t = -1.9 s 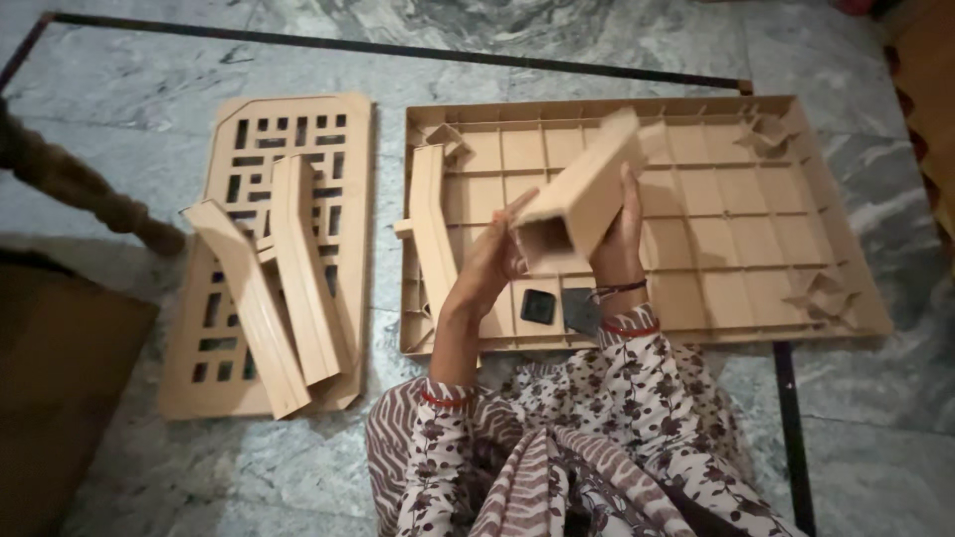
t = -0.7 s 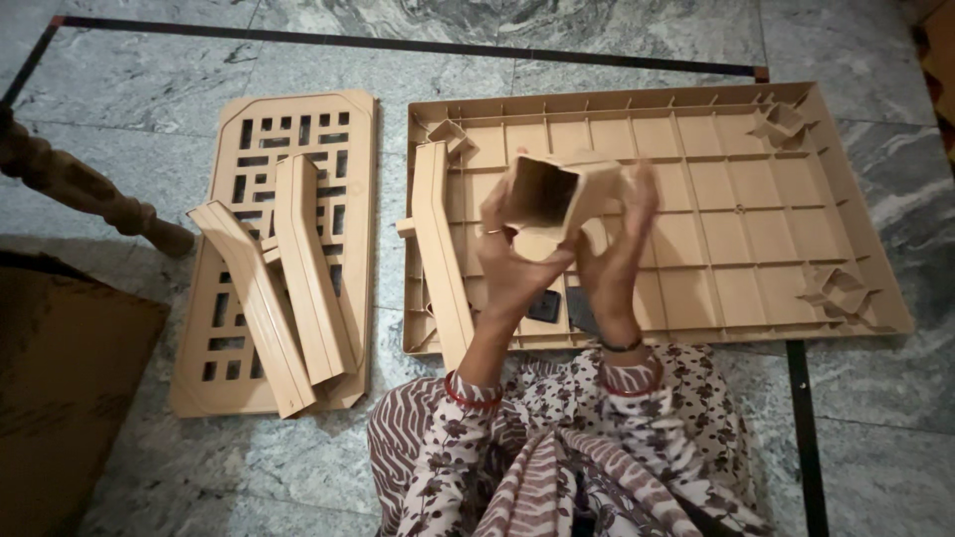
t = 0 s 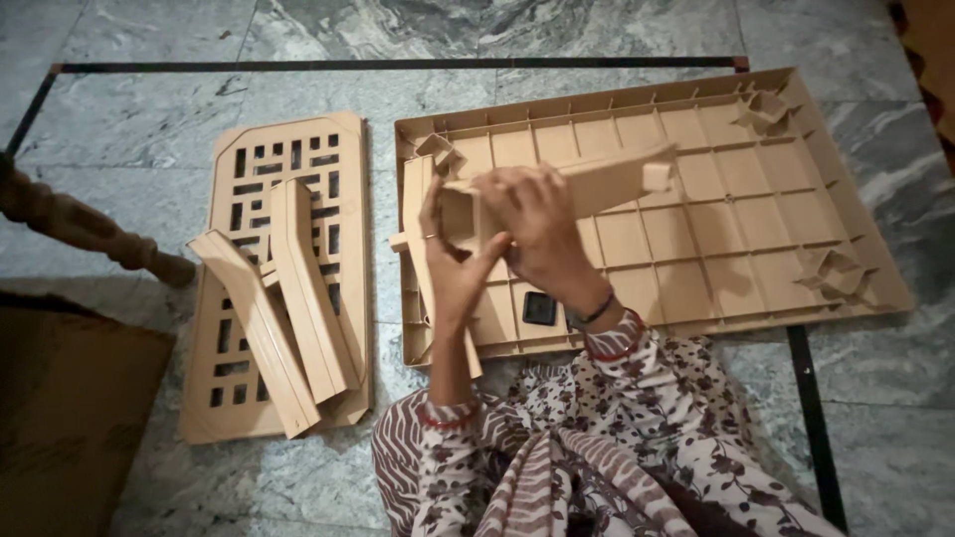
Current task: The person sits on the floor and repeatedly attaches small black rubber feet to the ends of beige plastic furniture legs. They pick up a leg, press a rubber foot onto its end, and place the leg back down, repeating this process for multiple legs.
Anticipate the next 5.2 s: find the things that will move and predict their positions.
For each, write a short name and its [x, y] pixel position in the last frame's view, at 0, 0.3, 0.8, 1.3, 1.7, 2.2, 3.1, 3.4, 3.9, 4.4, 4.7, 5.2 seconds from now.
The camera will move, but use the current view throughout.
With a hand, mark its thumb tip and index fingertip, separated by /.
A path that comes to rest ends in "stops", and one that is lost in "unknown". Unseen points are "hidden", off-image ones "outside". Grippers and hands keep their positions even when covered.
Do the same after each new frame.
beige plastic table leg: [575, 191] [615, 189] [620, 189] [606, 183] [574, 181] [573, 190] [579, 161] [554, 192] [557, 231] [539, 191] [530, 181] [536, 202]
left hand: [513, 242]/[439, 184] [466, 245]/[426, 206] [479, 267]/[398, 206] [510, 240]/[496, 198] [492, 251]/[460, 216] [560, 211]/[532, 157] [567, 229]/[542, 196] [534, 241]/[446, 189] [560, 263]/[531, 181] [560, 221]/[509, 160] [561, 199]/[494, 155] [577, 223]/[507, 164]
right hand: [488, 223]/[478, 179] [504, 229]/[466, 197] [569, 218]/[525, 189] [559, 224]/[525, 192] [591, 188]/[625, 159] [551, 208]/[556, 202] [548, 220]/[560, 167] [525, 242]/[541, 187] [528, 240]/[553, 184] [525, 234]/[547, 172] [510, 254]/[543, 187] [560, 260]/[539, 195]

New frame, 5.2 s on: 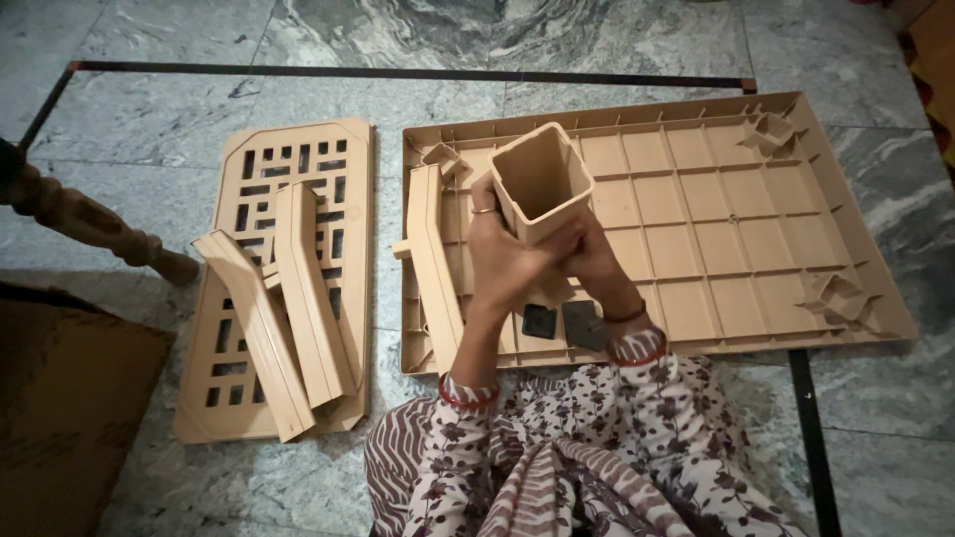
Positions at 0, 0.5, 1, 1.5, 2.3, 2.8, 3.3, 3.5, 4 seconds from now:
beige plastic table leg: [540, 206] [514, 197] [505, 192] [535, 205] [513, 229] [515, 234] [521, 232] [523, 234] [515, 251]
black square rubber foot: [539, 321] [539, 321] [539, 321] [539, 321] [531, 317] [544, 293] [649, 174] [641, 163] [528, 184]
left hand: [580, 227]/[513, 167] [568, 212]/[491, 160] [564, 184]/[457, 158] [562, 226]/[509, 151] [550, 235]/[493, 164] [549, 229]/[494, 159] [556, 230]/[505, 162] stops
right hand: [562, 265]/[542, 200] [527, 258]/[546, 187] [532, 248]/[555, 175] [531, 231]/[534, 181] [534, 337]/[525, 299] [539, 310]/[537, 270] [654, 221]/[682, 136] [647, 193]/[666, 128] [538, 224]/[547, 163]

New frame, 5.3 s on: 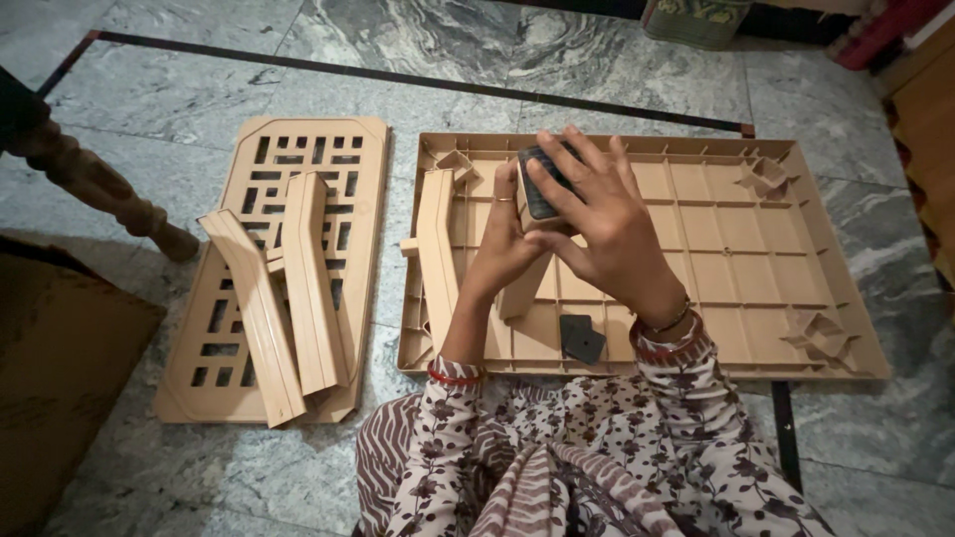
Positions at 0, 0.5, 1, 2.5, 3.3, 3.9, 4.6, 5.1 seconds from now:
black square rubber foot: [552, 179] [549, 183] [560, 184] [601, 154] [552, 192] [558, 189] [563, 190] [558, 174]
left hand: [562, 227]/[528, 157] [571, 231]/[533, 159] [573, 235]/[531, 162] [580, 232]/[538, 164] [580, 234]/[538, 168] [579, 236]/[537, 171] [579, 237]/[536, 167] [571, 236]/[532, 164]
right hand: [525, 241]/[528, 164] [530, 241]/[533, 165] [534, 239]/[555, 139] [605, 160]/[608, 106] [502, 159]/[583, 159] [581, 204]/[560, 174] [573, 235]/[553, 167] [524, 188]/[571, 138]

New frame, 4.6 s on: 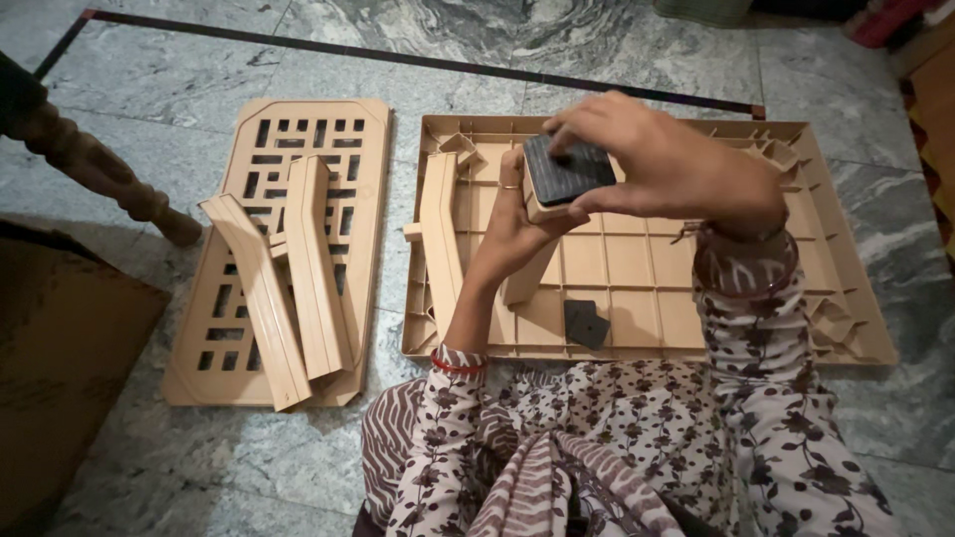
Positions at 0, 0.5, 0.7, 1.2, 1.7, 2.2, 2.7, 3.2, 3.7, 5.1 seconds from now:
black square rubber foot: [569, 167] [563, 151] [559, 158] [563, 166] [568, 164] [565, 161] [575, 149] [635, 118] [631, 109] [618, 133]
right hand: [579, 216]/[558, 146] [529, 167]/[578, 115] [508, 188]/[580, 134] [575, 188]/[561, 136] [567, 220]/[551, 114] [567, 217]/[554, 117] [561, 199]/[555, 96] [688, 85]/[605, 97] [644, 90]/[662, 79] [625, 122]/[628, 45]

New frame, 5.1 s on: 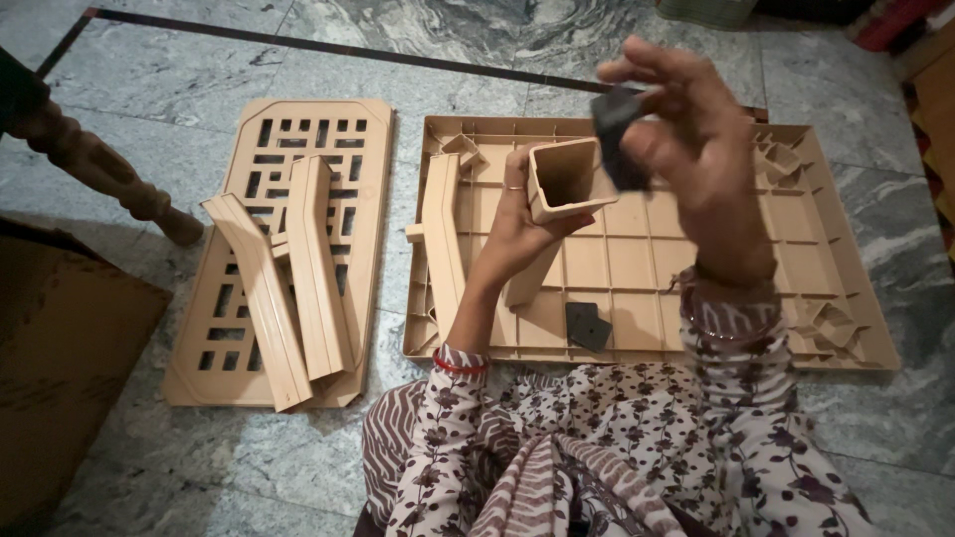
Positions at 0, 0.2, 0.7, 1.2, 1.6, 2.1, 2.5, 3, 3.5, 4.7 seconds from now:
beige plastic table leg: [548, 236] [547, 237] [541, 251] [541, 251] [540, 250] [539, 250] [539, 249] [537, 248] [541, 248] [536, 257]
black square rubber foot: [622, 139] [633, 126] [560, 167] [574, 172] [575, 174] [572, 174] [572, 175] [571, 176] [572, 170] [544, 176]
right hand: [630, 128]/[634, 52] [625, 96]/[620, 96] [526, 175]/[571, 134] [583, 229]/[540, 147] [580, 225]/[536, 152] [575, 230]/[539, 148] [578, 231]/[541, 148] [582, 232]/[547, 155] [579, 226]/[604, 179] [546, 217]/[551, 161]

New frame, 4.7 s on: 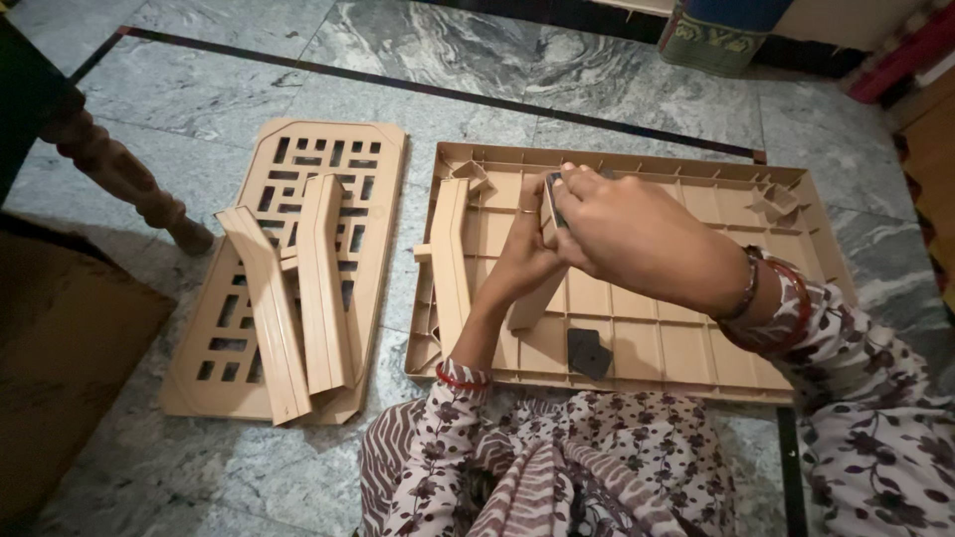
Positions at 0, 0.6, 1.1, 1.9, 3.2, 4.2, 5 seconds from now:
beige plastic table leg: [546, 276] [545, 277] [545, 275] [552, 262] stops
black square rubber foot: [558, 197] [567, 183] [559, 189] [565, 189] [579, 187] [646, 148] [627, 159]
left hand: [585, 248]/[558, 175] [585, 238]/[553, 171] [563, 247]/[547, 171] [581, 233]/[548, 173] [583, 235]/[552, 169] [589, 240]/[558, 176] [591, 243]/[557, 175]
right hand: [559, 236]/[565, 184] [565, 227]/[551, 163] [570, 227]/[548, 170] [569, 220]/[543, 166] [580, 205]/[563, 151] [609, 197]/[693, 122] [641, 168]/[657, 105]

